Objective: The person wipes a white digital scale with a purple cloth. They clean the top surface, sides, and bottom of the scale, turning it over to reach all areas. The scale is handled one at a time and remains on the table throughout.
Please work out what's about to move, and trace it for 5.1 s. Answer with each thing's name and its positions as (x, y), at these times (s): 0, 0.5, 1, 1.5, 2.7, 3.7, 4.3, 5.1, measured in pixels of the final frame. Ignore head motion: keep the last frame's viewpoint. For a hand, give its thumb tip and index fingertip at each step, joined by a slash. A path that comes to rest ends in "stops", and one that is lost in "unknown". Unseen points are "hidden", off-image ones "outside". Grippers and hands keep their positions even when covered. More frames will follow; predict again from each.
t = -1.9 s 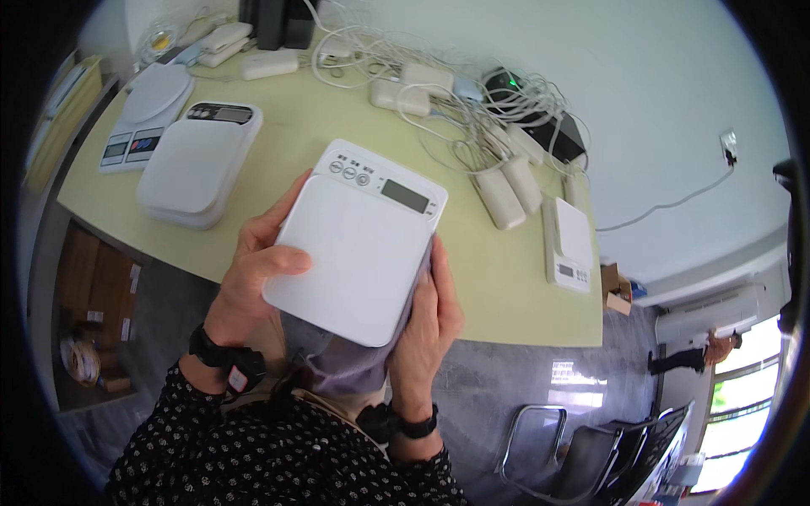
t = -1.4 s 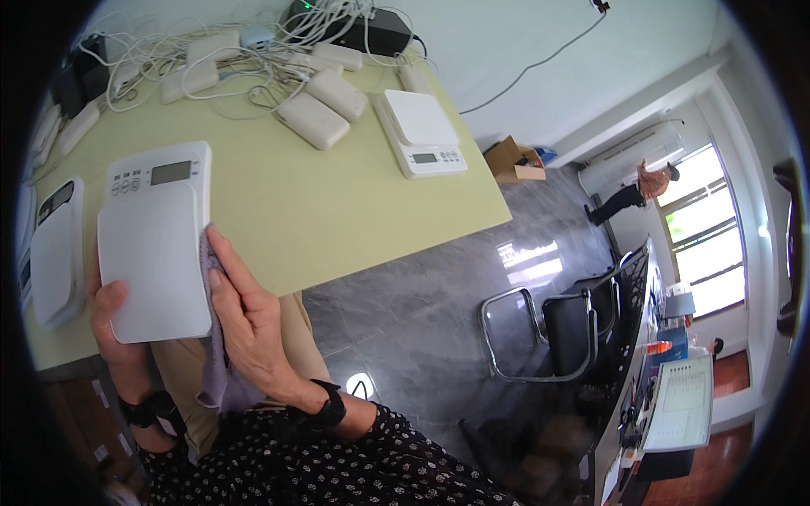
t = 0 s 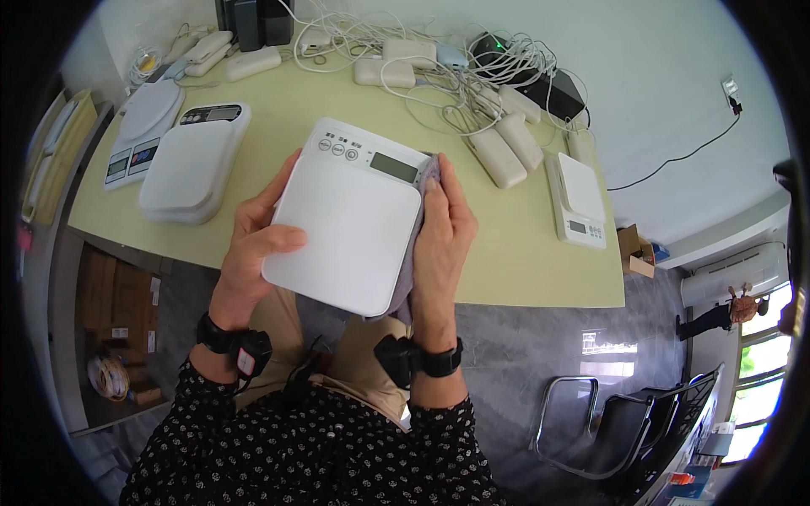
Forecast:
white digital scale with three round buttons: (348, 218) (352, 222) (350, 216) (346, 213) (343, 182) (344, 224) (358, 181) (368, 200)
purple cloth: (410, 259) (405, 297) (371, 333) (369, 331) (364, 284) (420, 301) (367, 271) (511, 243)
left hand: (295, 237)/(309, 156) (296, 236)/(311, 158) (296, 237)/(309, 159) (294, 231)/(305, 158) (326, 214)/(291, 157) (282, 202)/(295, 196) (301, 191)/(319, 179) (327, 192)/(336, 178)
right hand: (432, 191)/(438, 166) (434, 212)/(441, 181) (421, 242)/(430, 208) (411, 254)/(417, 222) (423, 239)/(431, 209) (417, 197)/(422, 165) (382, 229)/(445, 201) (577, 206)/(564, 161)

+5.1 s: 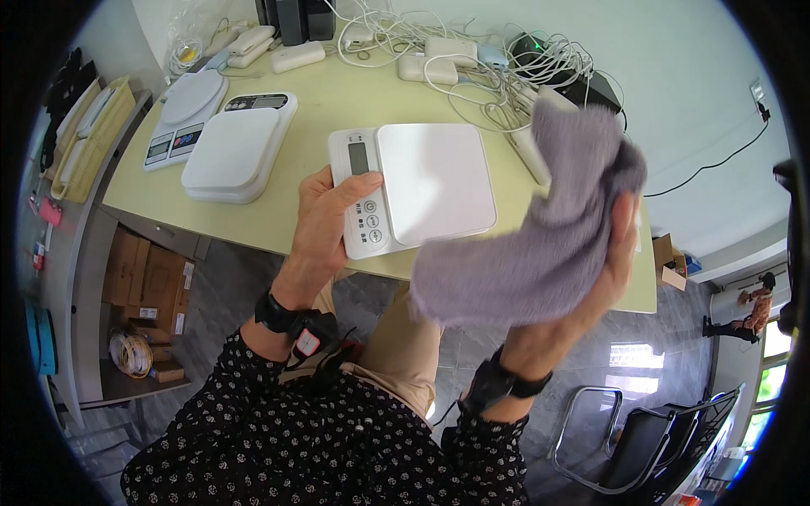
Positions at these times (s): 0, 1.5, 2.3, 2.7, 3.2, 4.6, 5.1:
purple cloth: (551, 234) (467, 241) (450, 224) (412, 246) (417, 232) (488, 261) (550, 157)
right hand: (614, 198)/(602, 156) (484, 216)/(473, 179) (467, 211)/(454, 175) (432, 289)/(414, 244) (434, 178)/(426, 141) (503, 260)/(502, 227) (617, 155)/(643, 134)

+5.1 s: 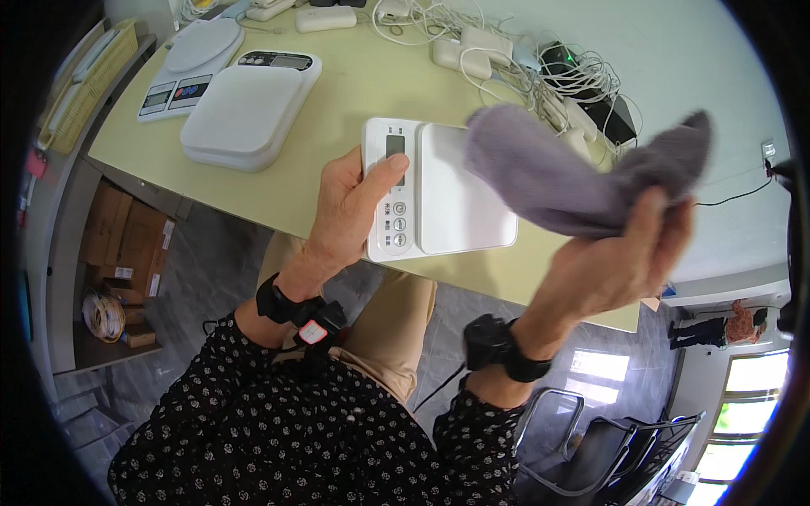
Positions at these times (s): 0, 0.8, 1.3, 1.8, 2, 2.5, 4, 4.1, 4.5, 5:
white digital scale with three round buttons: (442, 188) (441, 190) (441, 188) (446, 192) (438, 194) (425, 201) (428, 172) (426, 170) (437, 166) (429, 152)
purple cloth: (589, 183) (435, 203) (463, 164) (501, 197) (449, 161) (446, 137) (437, 239) (427, 241) (485, 253) (440, 218)
left hand: (398, 157)/(414, 160) (398, 155)/(414, 155) (402, 159)/(420, 157) (408, 167)/(422, 163) (408, 172)/(419, 161) (410, 182)/(419, 170) (387, 155)/(395, 158) (384, 152)/(392, 156) (372, 143)/(388, 150) (367, 144)/(384, 142)
right hand: (653, 200)/(675, 184) (448, 250)/(432, 215) (448, 203)/(460, 173) (489, 223)/(494, 205) (444, 199)/(444, 183) (444, 167)/(444, 146) (441, 247)/(461, 225) (423, 251)/(445, 228) (527, 262)/(546, 243) (429, 212)/(484, 182)

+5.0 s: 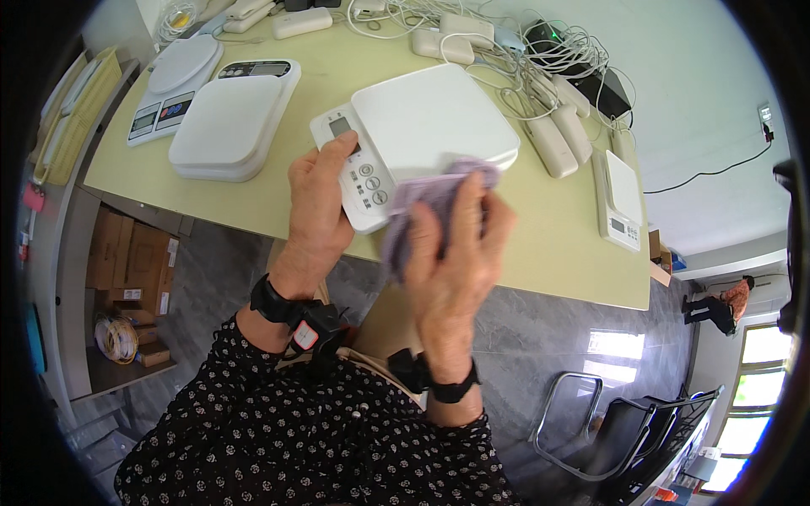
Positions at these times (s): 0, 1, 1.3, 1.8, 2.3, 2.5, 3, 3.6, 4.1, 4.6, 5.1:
white digital scale with three round buttons: (415, 143) (416, 147) (432, 160) (442, 190) (434, 188) (436, 187) (433, 231) (420, 205) (428, 176) (438, 176) (443, 175)
purple cloth: (430, 209) (498, 198) (528, 227) (546, 193) (534, 176) (537, 185) (514, 169) (529, 183) (511, 240) (506, 242) (494, 241)
left hand: (351, 142)/(368, 138) (353, 133)/(374, 135) (370, 137)/(392, 145) (391, 150)/(406, 159) (392, 133)/(406, 145) (390, 131)/(405, 143) (393, 159)/(409, 177) (370, 141)/(399, 151) (368, 129)/(393, 132) (375, 132)/(396, 142) (377, 143)/(398, 149)
right hand: (419, 204)/(472, 168) (522, 171)/(515, 148) (541, 185)/(529, 168) (538, 171)/(526, 153) (530, 152)/(509, 140) (528, 165)/(509, 147) (523, 165)/(516, 145) (544, 163)/(528, 138) (532, 199)/(522, 174) (536, 224)/(533, 199) (514, 229)/(539, 206)

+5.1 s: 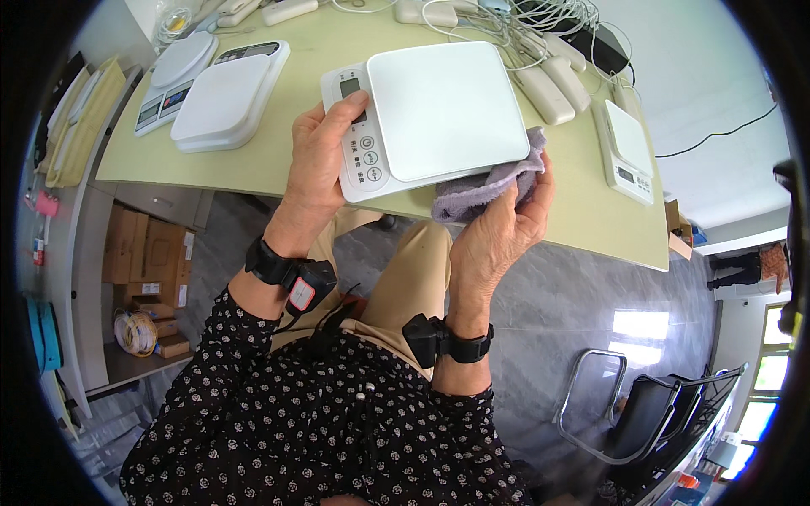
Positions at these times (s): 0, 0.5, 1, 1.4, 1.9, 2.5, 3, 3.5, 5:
white digital scale with three round buttons: (425, 120) (423, 107) (431, 101) (437, 123) (391, 117) (405, 82) (407, 110) (397, 157) (437, 114)
purple cloth: (489, 186) (424, 192) (443, 200) (512, 204) (477, 161) (415, 188) (470, 203) (503, 163) (444, 180)
left hand: (356, 95)/(379, 101) (348, 96)/(371, 98) (359, 118)/(377, 105) (334, 136)/(389, 109) (337, 94)/(354, 91) (343, 77)/(361, 64) (300, 115)/(334, 82) (329, 167)/(352, 127) (375, 120)/(399, 113)
right hand: (506, 170)/(532, 148) (445, 179)/(473, 148) (458, 179)/(471, 145) (508, 187)/(498, 130) (470, 142)/(474, 118) (431, 158)/(449, 142) (470, 184)/(476, 150) (507, 141)/(505, 126) (473, 157)/(487, 141)

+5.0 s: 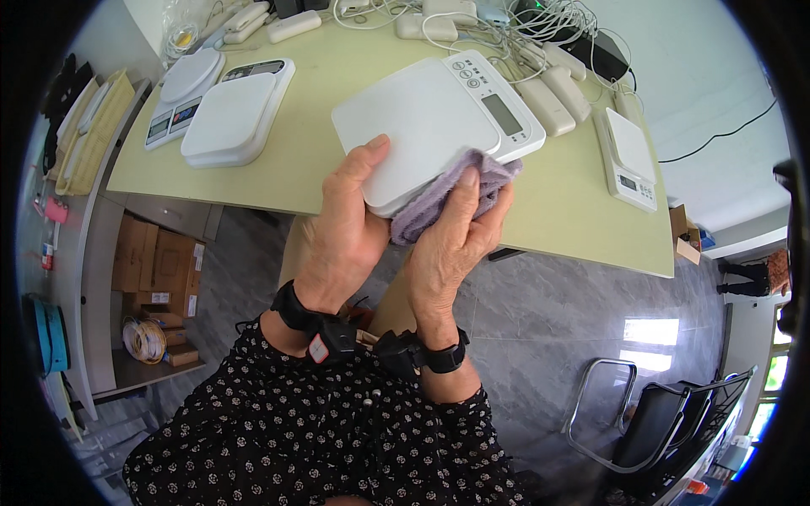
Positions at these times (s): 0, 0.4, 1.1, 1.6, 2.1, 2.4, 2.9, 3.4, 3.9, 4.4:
white digital scale with three round buttons: (437, 130) (438, 122) (455, 143) (427, 126) (419, 131) (398, 106) (408, 82) (401, 99) (364, 58) (388, 63)
purple cloth: (445, 195) (411, 216) (571, 150) (534, 97) (494, 116) (527, 99) (504, 99) (495, 91) (465, 123) (469, 119)
left hand: (376, 137)/(401, 130) (363, 122)/(389, 125) (369, 136)/(437, 161) (337, 115)/(408, 131) (394, 146)/(389, 128) (336, 99)/(365, 105) (299, 90)/(337, 86) (316, 105)/(353, 106) (309, 24)/(324, 53) (333, 17)/(353, 23)
right hand: (472, 172)/(487, 155) (399, 225)/(453, 163) (542, 138)/(592, 76) (522, 68)/(532, 52) (491, 95)/(492, 86) (541, 86)/(539, 76) (524, 68)/(503, 53) (511, 73)/(504, 46) (475, 80)/(457, 76) (465, 84)/(456, 74)

